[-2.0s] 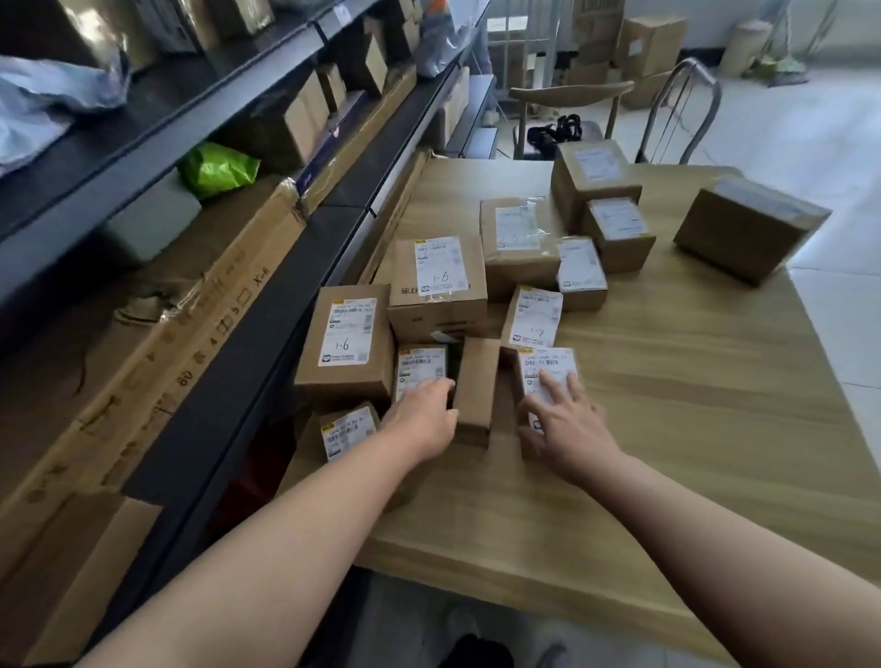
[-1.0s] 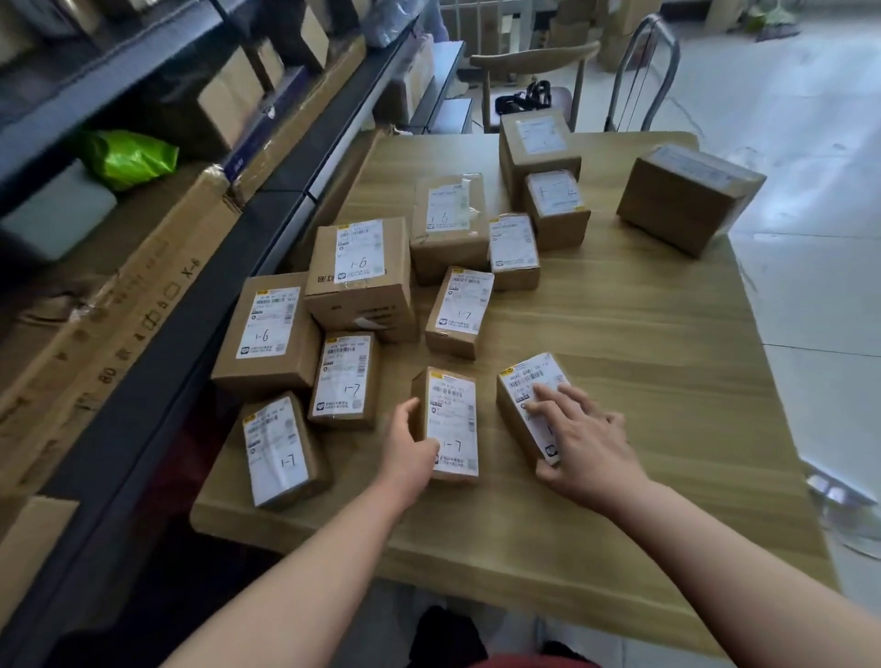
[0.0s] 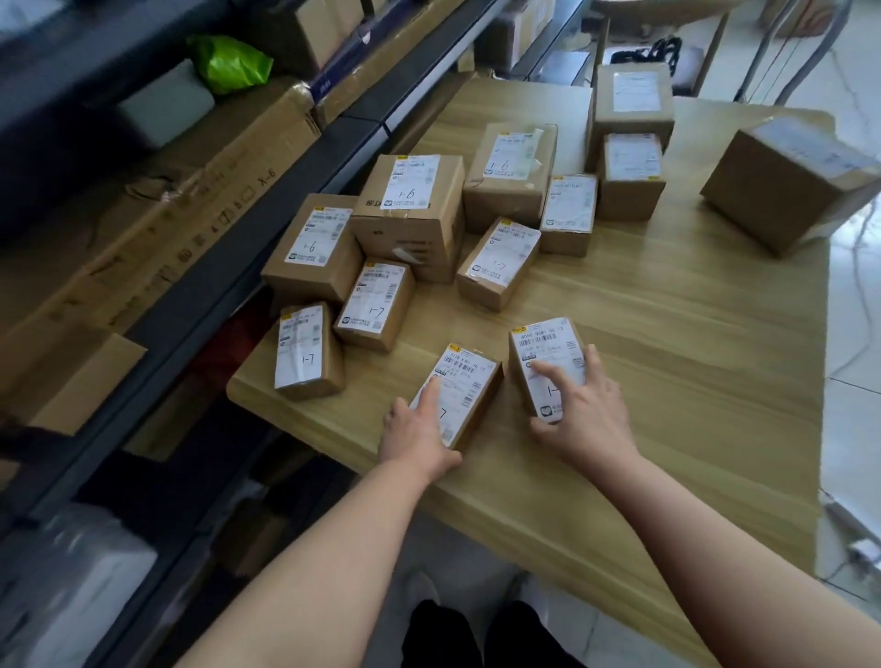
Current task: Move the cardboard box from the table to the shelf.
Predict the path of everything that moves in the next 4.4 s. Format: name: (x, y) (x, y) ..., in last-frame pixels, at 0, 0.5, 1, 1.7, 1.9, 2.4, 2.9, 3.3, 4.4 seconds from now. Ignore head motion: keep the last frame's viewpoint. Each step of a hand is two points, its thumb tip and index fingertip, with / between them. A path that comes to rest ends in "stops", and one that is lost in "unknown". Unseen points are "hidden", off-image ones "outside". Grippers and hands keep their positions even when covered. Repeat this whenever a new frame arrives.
small narrow cardboard box with white label: (460, 394) (273, 529) outside hidden hidden hidden hidden hidden hidden
small cardboard box marked 1-7: (549, 368) (357, 471) outside outside hidden hidden hidden hidden hidden
left hand: (461, 454)/(433, 376) (313, 583)/(235, 517) outside unknown
right hand: (534, 421)/(535, 362) (372, 527)/(360, 444) outside outside outside unknown

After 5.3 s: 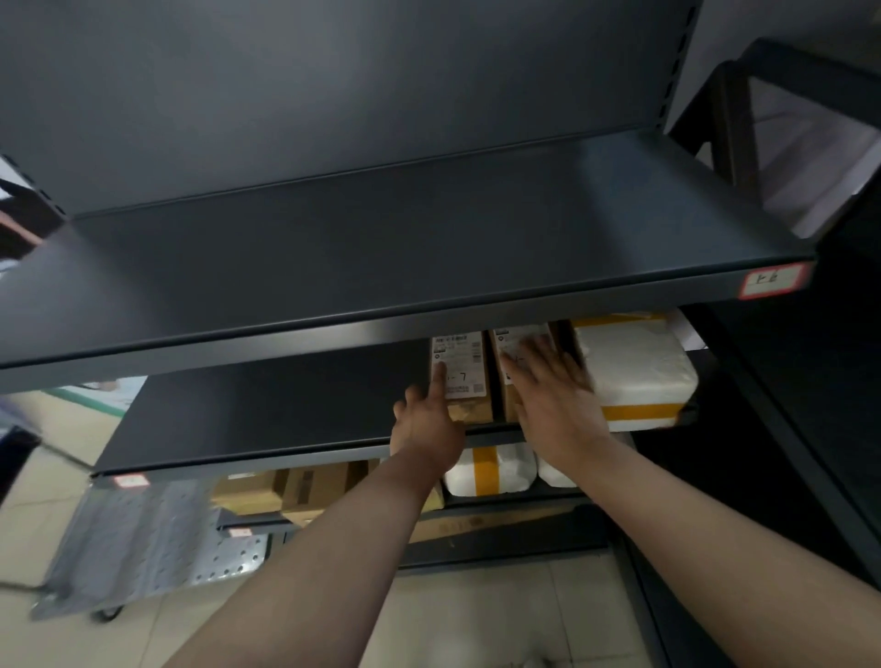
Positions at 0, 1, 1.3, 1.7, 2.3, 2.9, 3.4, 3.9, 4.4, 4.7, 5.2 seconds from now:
left hand: (459, 420)/(437, 357) outside outside unknown
right hand: (517, 394)/(506, 341) outside outside unknown

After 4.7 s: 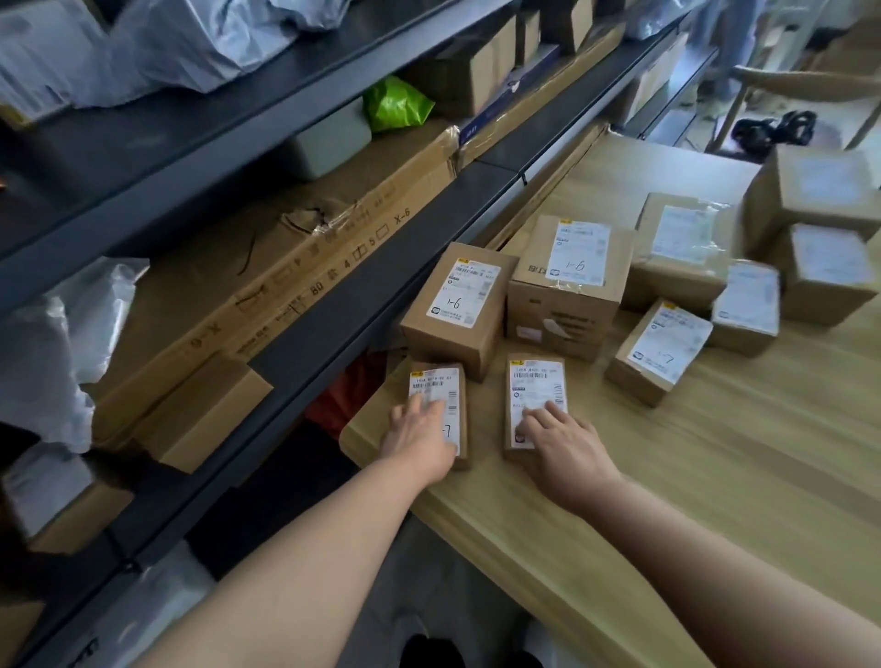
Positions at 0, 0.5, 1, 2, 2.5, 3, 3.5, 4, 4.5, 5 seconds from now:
small taped cardboard box marked 1-7: (438, 412) (438, 409) (439, 413) outside outside hidden hidden hidden hidden hidden
small cardboard box marked 1-7: (535, 405) (535, 406) (546, 424) outside outside hidden hidden hidden hidden hidden
left hand: (451, 439)/(441, 395) (473, 456)/(445, 401) (465, 460)/(444, 405) outside outside unknown
right hand: (520, 452)/(515, 427) (511, 457)/(529, 405) (539, 480)/(545, 427) outside/(181, 658) outside unknown

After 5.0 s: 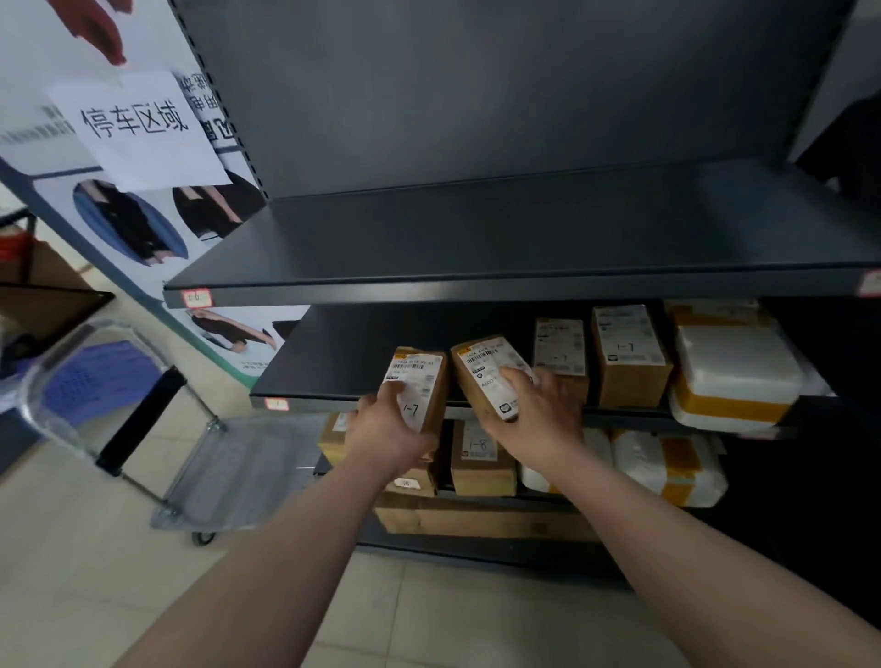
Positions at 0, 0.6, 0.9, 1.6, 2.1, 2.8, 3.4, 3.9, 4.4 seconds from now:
small taped cardboard box marked 1-7: (416, 391) (407, 342) (412, 342) (430, 342) (418, 330) (422, 369) hidden hidden hidden
small cardboard box marked 1-7: (491, 379) (477, 343) (479, 347) (485, 346) (469, 340) (478, 367) hidden hidden hidden
left hand: (435, 437)/(401, 382) (424, 385)/(400, 339) (429, 389)/(410, 340) (468, 385)/(447, 338) (463, 389)/(467, 348) (594, 605)/(622, 555) unknown
right hand: (481, 412)/(505, 363) (461, 375)/(485, 344) (488, 392)/(489, 350) (500, 385)/(498, 341) (501, 403)/(500, 361) outside unknown

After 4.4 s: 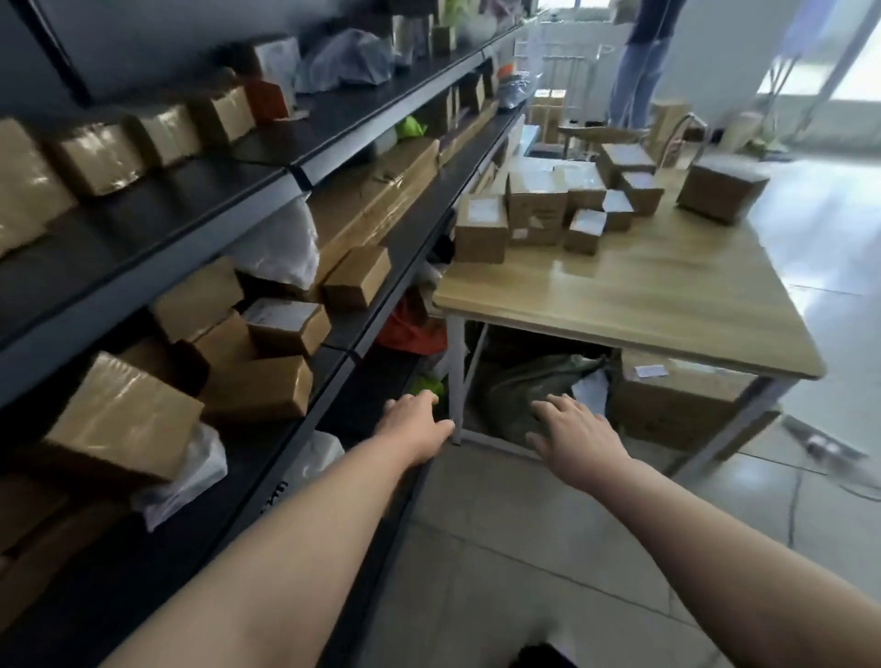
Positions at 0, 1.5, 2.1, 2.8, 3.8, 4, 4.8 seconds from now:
larger cardboard box marked 1-6: (480, 227) (480, 227) (483, 229) (514, 264) (520, 280) (522, 279) (474, 350)
left hand: (450, 417)/(433, 394) (485, 217)/(477, 208) (474, 226)/(470, 210) (518, 267)/(503, 249) (519, 274)/(490, 247) (519, 273)/(488, 248) (494, 353)/(438, 355)
right hand: (527, 430)/(531, 397) (525, 222)/(528, 215) (503, 221)/(497, 219) (552, 257)/(536, 254) (544, 269)/(541, 247) (543, 267)/(541, 245) (514, 323)/(481, 298)

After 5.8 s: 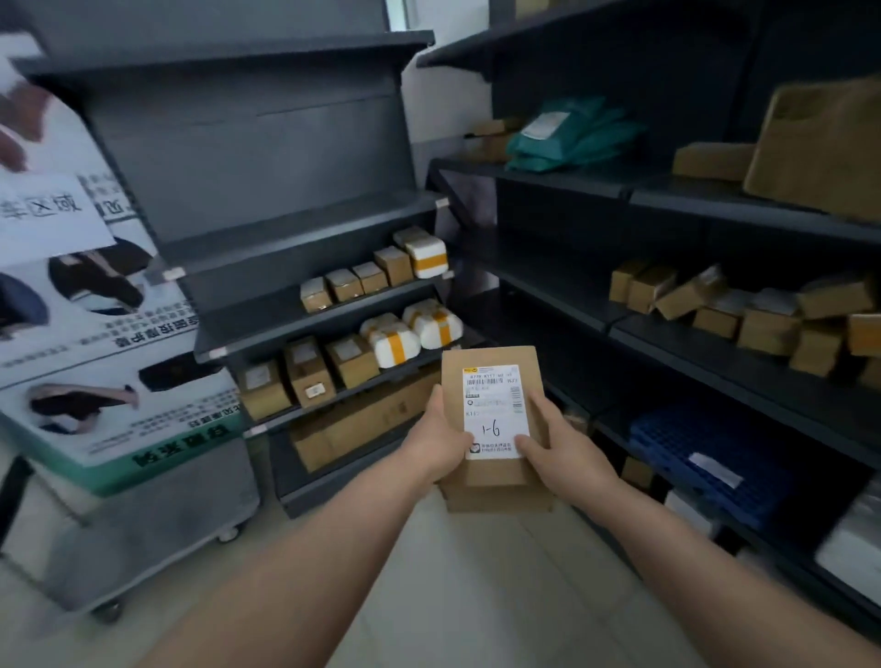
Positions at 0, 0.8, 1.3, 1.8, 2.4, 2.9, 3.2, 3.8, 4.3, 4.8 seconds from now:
larger cardboard box marked 1-6: (494, 424) (343, 291) (247, 256) (166, 202) (174, 214) (174, 213) (167, 209) (179, 221) hidden hidden
left hand: (469, 435)/(435, 380) (326, 310)/(290, 288) (232, 273)/(196, 251) (160, 212)/(147, 197) (157, 229)/(158, 225) (154, 231)/(157, 219) (173, 226)/(176, 205) (337, 257)/(346, 248) (507, 373)/(535, 349) outside
right hand: (518, 432)/(533, 381) (358, 300)/(357, 269) (262, 261)/(260, 233) (183, 209)/(185, 194) (188, 219)/(176, 212) (195, 223)/(174, 207) (220, 228)/(215, 207) (356, 275)/(372, 258) (522, 409)/(564, 394) outside

